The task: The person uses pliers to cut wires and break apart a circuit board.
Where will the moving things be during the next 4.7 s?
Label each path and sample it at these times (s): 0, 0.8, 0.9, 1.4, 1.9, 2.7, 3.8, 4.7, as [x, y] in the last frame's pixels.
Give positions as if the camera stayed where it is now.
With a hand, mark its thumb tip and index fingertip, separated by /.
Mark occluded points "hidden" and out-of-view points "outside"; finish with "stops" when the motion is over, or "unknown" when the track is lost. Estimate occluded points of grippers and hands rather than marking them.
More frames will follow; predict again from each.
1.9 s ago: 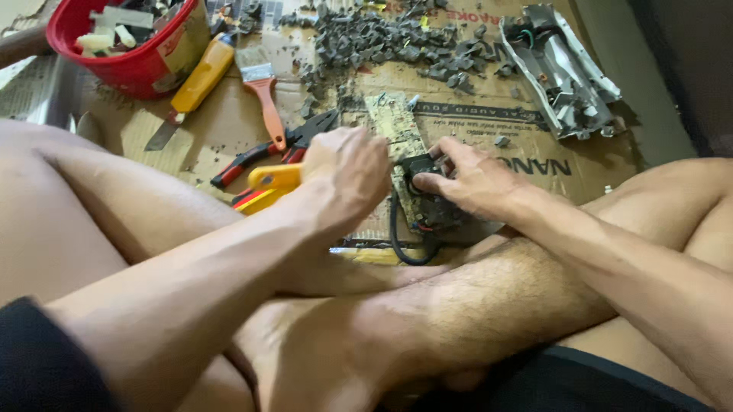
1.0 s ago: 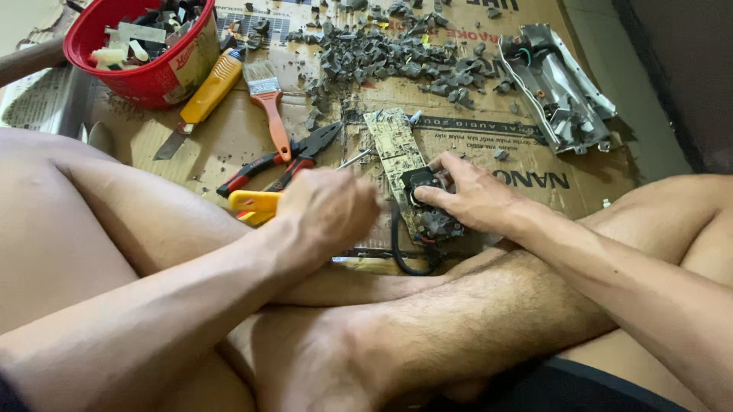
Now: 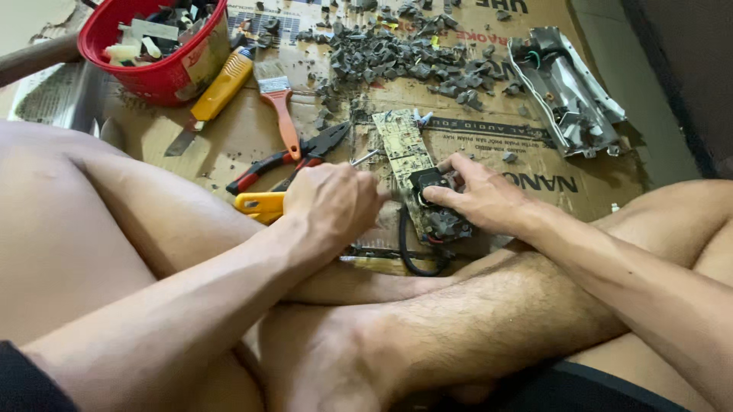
circuit board with black cable: [417, 177] [453, 165] [455, 169] [458, 167] [411, 184] [456, 225] [458, 211] [446, 206]
yellow-handled knife: [281, 205] [290, 164] stops
amber-handled flat screwdriver: hidden [334, 217] [334, 217] [353, 183] hidden hidden hidden [387, 185]
left hand: [372, 194]/[354, 209] [336, 163]/[317, 136] [346, 184]/[335, 170] [354, 189]/[348, 192] [380, 171]/[377, 177] [432, 143]/[414, 170] [397, 187]/[395, 201] [379, 215]/[390, 199]
right hand: [425, 198]/[439, 176] [431, 173]/[457, 147] [432, 184]/[461, 158] [473, 225]/[422, 170] [380, 219]/[408, 168] [379, 209]/[396, 183] [388, 191]/[398, 176] [410, 157]/[410, 161]

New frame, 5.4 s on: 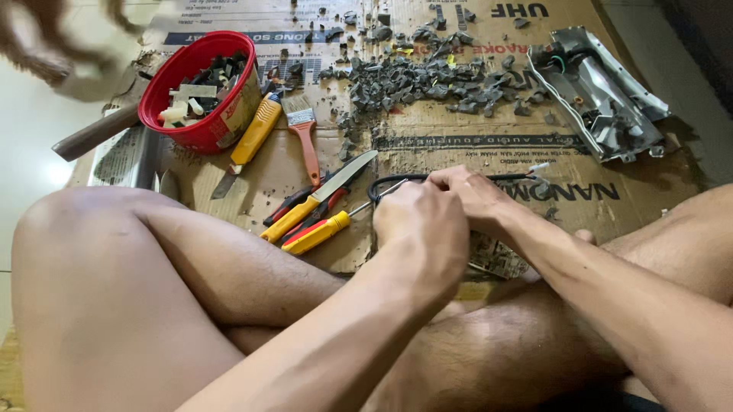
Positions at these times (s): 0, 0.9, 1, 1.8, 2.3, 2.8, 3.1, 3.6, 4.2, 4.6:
circuit board with black cable: [486, 246] [430, 230] [430, 230] [457, 237] [460, 236] [467, 242] [461, 238] stops
amber-handled flat screwdriver: hidden [354, 187] [357, 186] hidden hidden hidden [416, 216] [400, 218] hidden hidden
left hand: [439, 212]/[427, 215] [360, 191]/[366, 198] [357, 192]/[372, 205] [396, 229]/[406, 231] [416, 199]/[399, 216] [442, 192]/[428, 196] [416, 239]/[414, 231] [401, 227]/[407, 208] [409, 210]/[400, 217] [419, 192]/[411, 190]
right hand: [423, 201]/[423, 203] [320, 128]/[335, 130] [242, 53]/[258, 28] [421, 236]/[436, 205] [414, 240]/[433, 209] [407, 244]/[420, 197] [422, 235]/[431, 211] [431, 208]/[430, 212] [417, 242]/[438, 208] [405, 243]/[431, 208]

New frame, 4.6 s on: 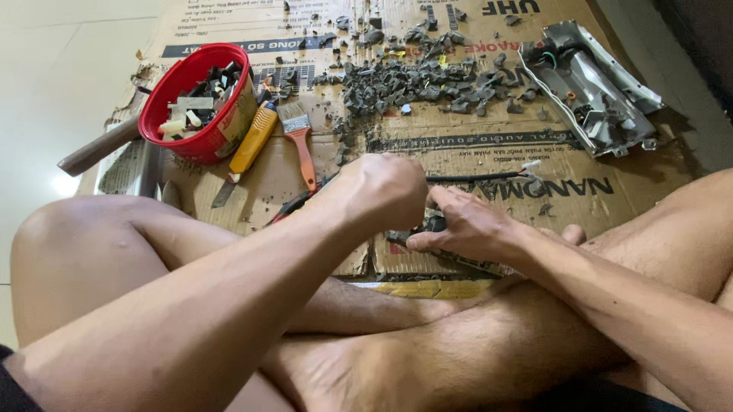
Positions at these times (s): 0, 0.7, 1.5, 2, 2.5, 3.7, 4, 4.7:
amber-handled flat screwdriver: hidden [390, 229] hidden hidden [396, 226] hidden hidden [377, 215]
left hand: [409, 193]/[401, 192] [387, 236]/[396, 236] [389, 248]/[398, 234] [386, 253]/[403, 239] [389, 253]/[397, 250] [385, 226]/[388, 232] [374, 252]/[383, 230] [377, 238]/[386, 239]
right hand: [396, 244]/[421, 209] [407, 244]/[426, 210] [411, 247]/[428, 215] [405, 215]/[412, 209] [441, 164]/[444, 147] [400, 229]/[407, 202] [396, 220]/[397, 191] [439, 170]/[453, 146]

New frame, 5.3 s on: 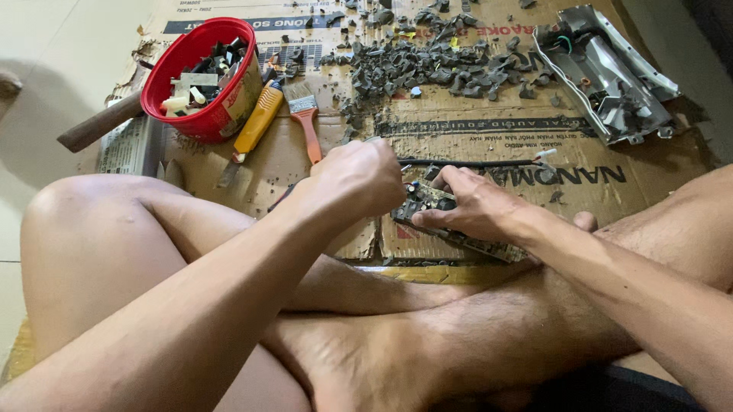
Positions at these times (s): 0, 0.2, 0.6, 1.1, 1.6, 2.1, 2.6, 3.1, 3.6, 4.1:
amber-handled flat screwdriver: hidden hidden hidden hidden hidden hidden hidden [397, 198] [377, 177] [353, 166]
left hand: [394, 184]/[389, 192] [405, 177]/[398, 185] [403, 219]/[390, 213] [400, 164]/[399, 171] [408, 219]/[410, 223] [410, 172]/[401, 186] [428, 190]/[408, 198] [393, 210]/[401, 200] [381, 182]/[384, 186] [355, 170]/[362, 178]
right hand: [416, 218]/[435, 191] [413, 222]/[433, 193] [414, 217]/[430, 191] [409, 220]/[430, 192] [417, 217]/[434, 188] [418, 219]/[436, 191] [435, 216]/[448, 180] [422, 209]/[430, 187] [428, 197]/[431, 189] [336, 131]/[349, 135]

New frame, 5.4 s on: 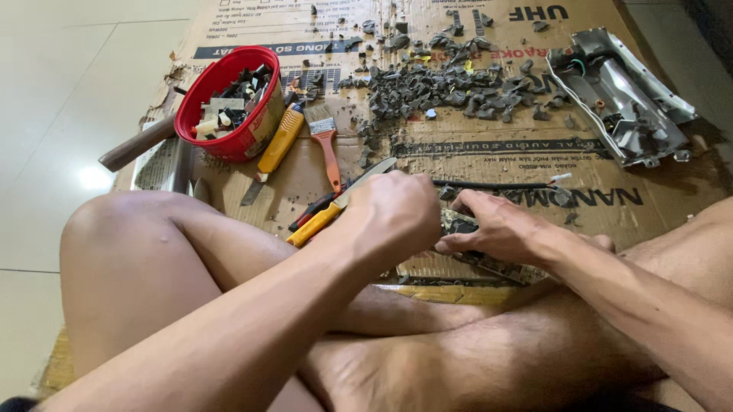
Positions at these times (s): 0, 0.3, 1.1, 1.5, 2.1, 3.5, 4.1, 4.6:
circuit board with black cable: [481, 245] [486, 244] [474, 239] [474, 239] [473, 239] [494, 244] [471, 228] [468, 235]
amber-handled flat screwdriver: hidden hidden hidden hidden hidden hidden [413, 218] [401, 233]
left hand: [430, 205]/[414, 220] [439, 216]/[428, 225] [411, 227]/[421, 231] [413, 250]/[411, 253] [414, 263]/[415, 252] [447, 187]/[438, 195] [407, 222]/[402, 225] [406, 238]/[405, 245]
right hand: [437, 248]/[453, 213] [441, 248]/[453, 214] [438, 247]/[457, 214] [433, 246]/[456, 214] [430, 243]/[457, 211] [434, 242]/[442, 210] [436, 244]/[463, 203] [439, 193]/[443, 198]

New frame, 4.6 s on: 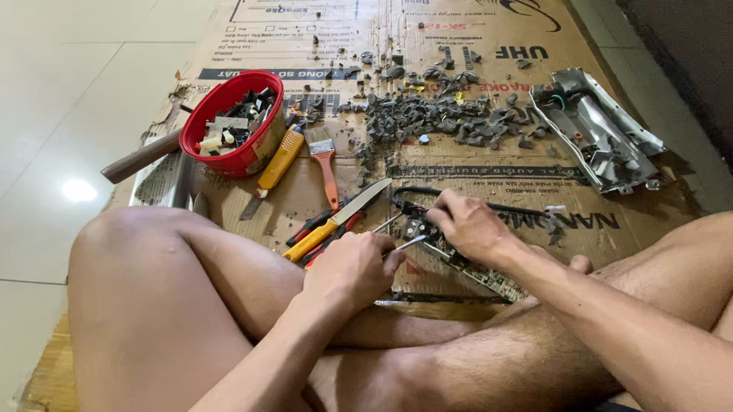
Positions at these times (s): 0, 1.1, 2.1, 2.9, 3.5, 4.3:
circuit board with black cable: [458, 254] [454, 250] [457, 254] [461, 253] [459, 255] [472, 258]
left hand: [400, 254]/[398, 262] [432, 255]/[417, 260] [423, 253]/[420, 265] [423, 260]/[415, 268] [412, 263]/[415, 271] [438, 247]/[428, 251]
right hand: [431, 213]/[434, 218] [429, 255]/[445, 241] [437, 234]/[454, 233] [419, 248]/[441, 224] [419, 256]/[450, 234] [437, 241]/[446, 232]

